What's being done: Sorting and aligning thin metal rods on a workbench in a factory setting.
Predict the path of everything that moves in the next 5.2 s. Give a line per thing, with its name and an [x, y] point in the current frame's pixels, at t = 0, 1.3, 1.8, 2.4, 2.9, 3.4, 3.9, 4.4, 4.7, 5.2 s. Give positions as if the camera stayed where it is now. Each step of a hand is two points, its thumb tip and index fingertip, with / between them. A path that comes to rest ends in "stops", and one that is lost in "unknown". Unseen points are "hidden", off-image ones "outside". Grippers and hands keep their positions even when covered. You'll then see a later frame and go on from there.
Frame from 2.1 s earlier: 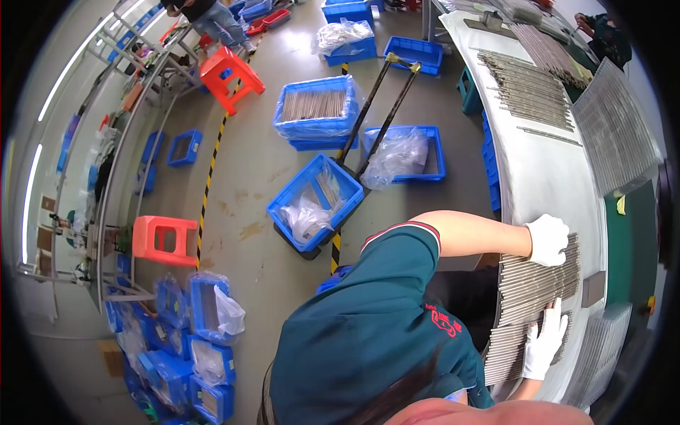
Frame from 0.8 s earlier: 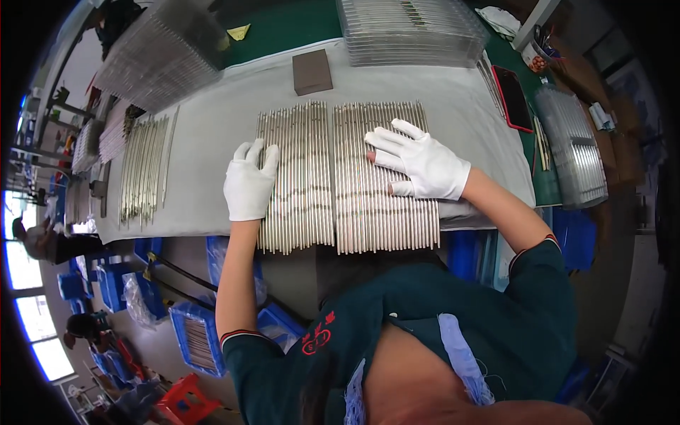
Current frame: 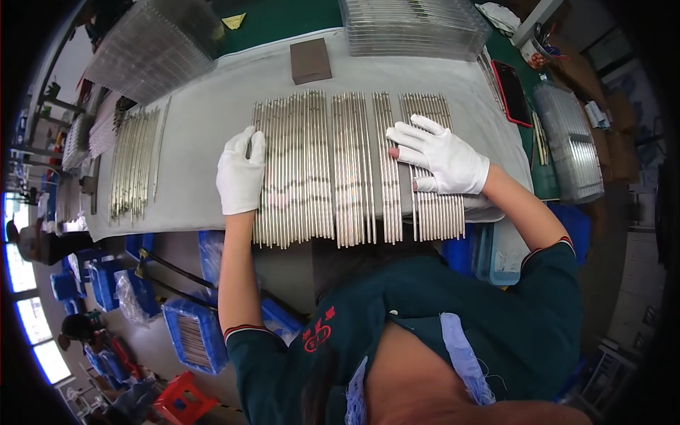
row of thin metal rods: [351, 170] [357, 167] [344, 166] [354, 166] [365, 168] [364, 166] [355, 163] stops
brown sanding block: [310, 61] [310, 61] [310, 61] [310, 61] [310, 61] [310, 61] [313, 48] [322, 39] stops
right hand: [410, 186]/[390, 152] [333, 198]/[306, 157] [262, 192]/[243, 165] [337, 193]/[315, 159] [426, 205]/[407, 170] [368, 177]/[346, 146] [290, 80]/[297, 58] [250, 58]/[244, 74] [248, 70]/[239, 93] [294, 43]/[278, 68]

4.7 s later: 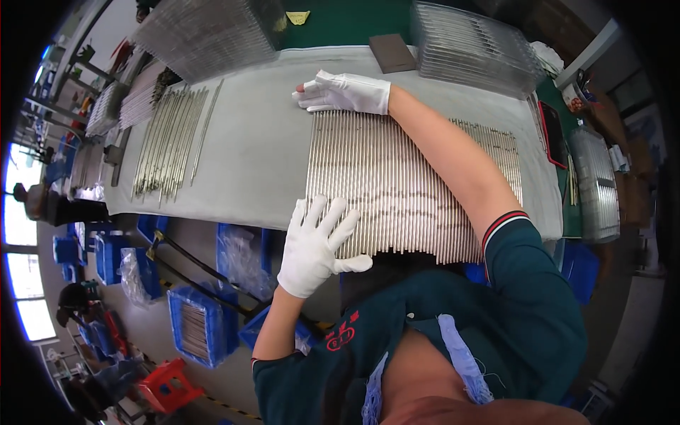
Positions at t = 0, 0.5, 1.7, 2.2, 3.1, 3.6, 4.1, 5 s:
left hand: [369, 265]/[348, 213] [398, 263]/[392, 208] [477, 277]/[493, 238] [503, 281]/[522, 254] [438, 270]/[439, 218] [425, 261]/[444, 223] [435, 264]/[443, 226] [451, 209]/[434, 169]
right hand: [314, 69]/[296, 90] [368, 51]/[341, 73] [456, 72]/[426, 85] [495, 82]/[467, 89] [543, 112]/[513, 90] [458, 209]/[451, 170] [455, 183]/[448, 157] [432, 95]/[436, 100]

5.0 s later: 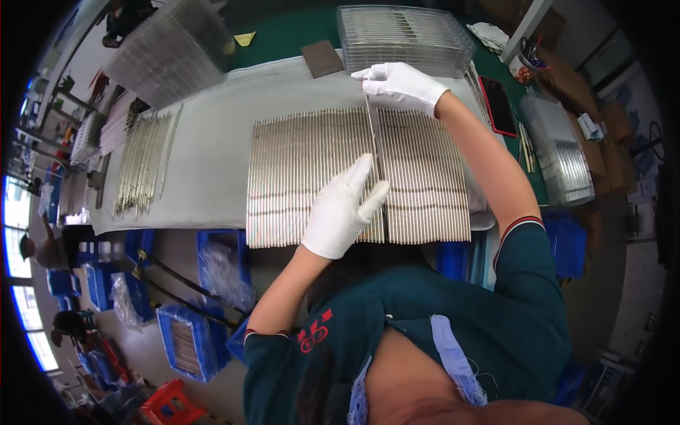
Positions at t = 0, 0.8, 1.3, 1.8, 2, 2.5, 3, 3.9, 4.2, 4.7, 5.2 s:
brown sanding block: [322, 58] [323, 55] [279, 100] [333, 138] [336, 132] [299, 178] [294, 170] [272, 164] [275, 171] [284, 91] [286, 80]
single thin metal rod: [377, 165] [254, 251] [257, 249] [277, 242] [287, 240] [313, 256] [304, 255] [281, 240] [286, 244] [244, 250] [223, 284]
left hand: [387, 192]/[367, 157] [232, 219]/[241, 200] [236, 217]/[245, 201] [264, 210]/[275, 188] [278, 208]/[284, 186] [326, 210]/[335, 203] [306, 211]/[312, 191] [278, 209]/[285, 190] [281, 203]/[297, 192] [219, 224]/[228, 195] [203, 267]/[194, 251]
right hand: [360, 90]/[366, 94] [309, 77]/[319, 48] [294, 114]/[277, 90] [347, 167]/[330, 132] [354, 164]/[328, 114] [341, 204]/[293, 193] [338, 199]/[292, 183] [319, 187]/[272, 180] [316, 188]/[284, 183] [298, 113]/[288, 81] [374, 141]/[365, 106]

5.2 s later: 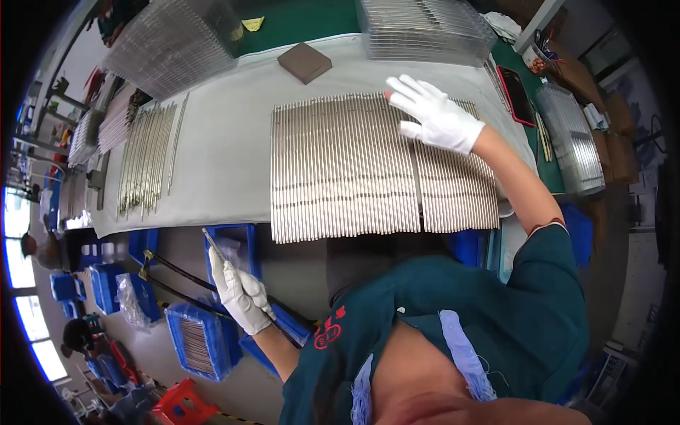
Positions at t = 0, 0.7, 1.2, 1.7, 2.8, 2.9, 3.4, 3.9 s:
single thin metal rod: [242, 283] [393, 190] [412, 179] hidden hidden hidden hidden hidden
left hand: [221, 265]/[209, 248] [400, 142]/[403, 128] [408, 140]/[405, 124] [522, 326]/[550, 282] [442, 244]/[455, 200] [442, 244]/[454, 201] [444, 243]/[450, 215] [304, 325]/[296, 320]
right hand: [398, 128]/[388, 93] [457, 199]/[446, 167] [448, 207]/[437, 171] [423, 232]/[403, 193] [450, 166]/[436, 136] [448, 168]/[433, 138] [439, 185]/[423, 156] [441, 130]/[433, 101]

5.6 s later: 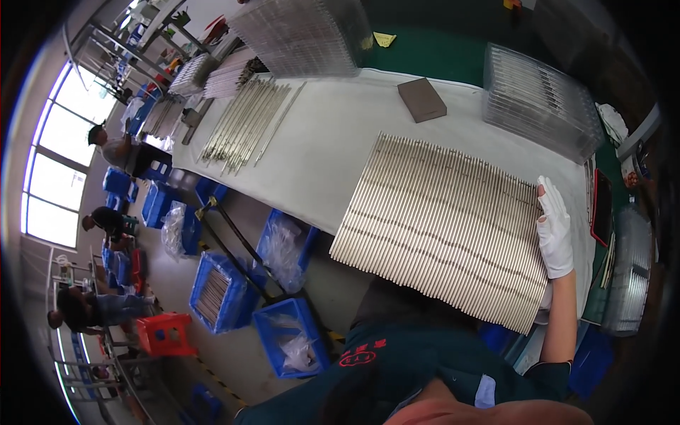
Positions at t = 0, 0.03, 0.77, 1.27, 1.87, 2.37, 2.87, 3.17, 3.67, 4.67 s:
row of thin metal rods: [446, 225] [446, 225] [446, 225] [446, 225] [446, 225] [458, 221] [458, 219] [454, 221] [460, 218] [465, 233]
right hand: [539, 215]/[538, 183] [539, 215]/[537, 183] [551, 199]/[549, 171] [556, 194]/[553, 168] [554, 188]/[551, 163] [507, 240]/[502, 200] [507, 237]/[501, 197] [512, 226]/[504, 186] [508, 242]/[499, 209] [447, 266]/[438, 226]

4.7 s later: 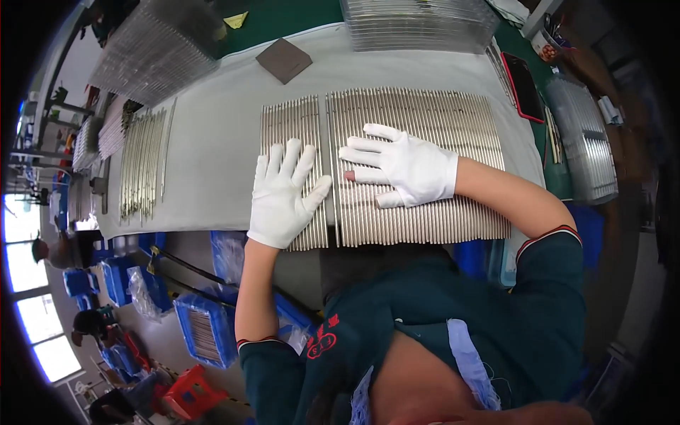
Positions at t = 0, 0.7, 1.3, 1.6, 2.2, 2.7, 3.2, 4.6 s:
left hand: [328, 181]/[308, 149] [370, 246]/[348, 185] [391, 245]/[373, 183] [406, 246]/[393, 185] [375, 249]/[353, 200] [318, 248]/[271, 201] [319, 251]/[283, 207] [380, 243]/[376, 188]
right hand: [377, 207]/[350, 171] [378, 246]/[373, 193] [420, 251]/[421, 190] [413, 245]/[416, 188] [452, 257]/[466, 195] [455, 245]/[464, 189] [470, 246]/[478, 189] [393, 248]/[386, 192]

